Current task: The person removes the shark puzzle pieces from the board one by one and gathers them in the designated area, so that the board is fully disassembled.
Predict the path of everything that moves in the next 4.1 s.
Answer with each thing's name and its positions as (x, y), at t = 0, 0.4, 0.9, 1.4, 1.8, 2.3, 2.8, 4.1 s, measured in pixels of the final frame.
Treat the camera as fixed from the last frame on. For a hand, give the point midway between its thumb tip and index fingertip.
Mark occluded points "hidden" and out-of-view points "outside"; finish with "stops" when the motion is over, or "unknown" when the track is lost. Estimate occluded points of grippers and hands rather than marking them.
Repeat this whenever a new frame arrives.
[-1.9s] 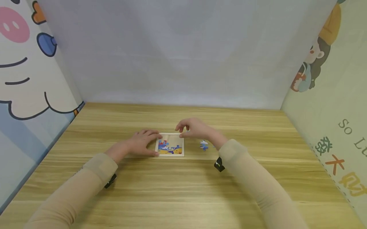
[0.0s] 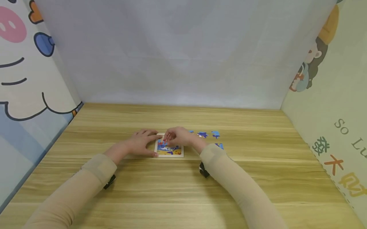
blue and red puzzle piece: (162, 144) (162, 144) (168, 142) (177, 143) (185, 144) (192, 145) stops
right hand: (165, 141) (165, 140) (171, 139) (179, 138) (187, 141) (192, 141) (193, 139) (176, 147)

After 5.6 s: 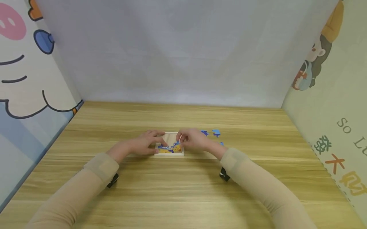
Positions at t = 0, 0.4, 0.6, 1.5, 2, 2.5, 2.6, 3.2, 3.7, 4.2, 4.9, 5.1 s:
blue and orange puzzle piece: (178, 147) (188, 140) (193, 141) (222, 147) (225, 154) stops
right hand: (177, 142) (186, 135) (191, 136) (218, 142) (221, 149) (219, 151) (219, 151) (216, 146) (205, 136) (184, 137) (170, 145) (170, 147)

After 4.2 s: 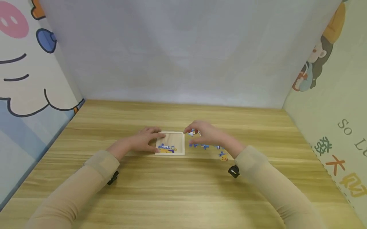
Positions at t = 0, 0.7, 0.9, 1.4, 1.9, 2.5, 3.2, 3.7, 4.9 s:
blue, white and yellow puzzle piece: (170, 149) (170, 149) (170, 149) (170, 149) (171, 149) (172, 144) (189, 140) (203, 144) (208, 157)
right hand: (184, 137) (170, 145) (170, 146) (170, 146) (169, 145) (172, 140) (188, 136) (201, 140) (206, 153)

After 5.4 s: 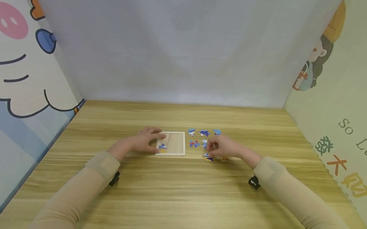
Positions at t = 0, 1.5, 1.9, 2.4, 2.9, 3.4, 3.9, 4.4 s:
blue and yellow corner puzzle piece: (163, 149) (163, 149) (163, 149) (163, 149) (162, 148) (162, 148) (170, 144) (181, 147)
right hand: (205, 151) (169, 144) (165, 147) (165, 146) (163, 144) (163, 143) (170, 139) (179, 142)

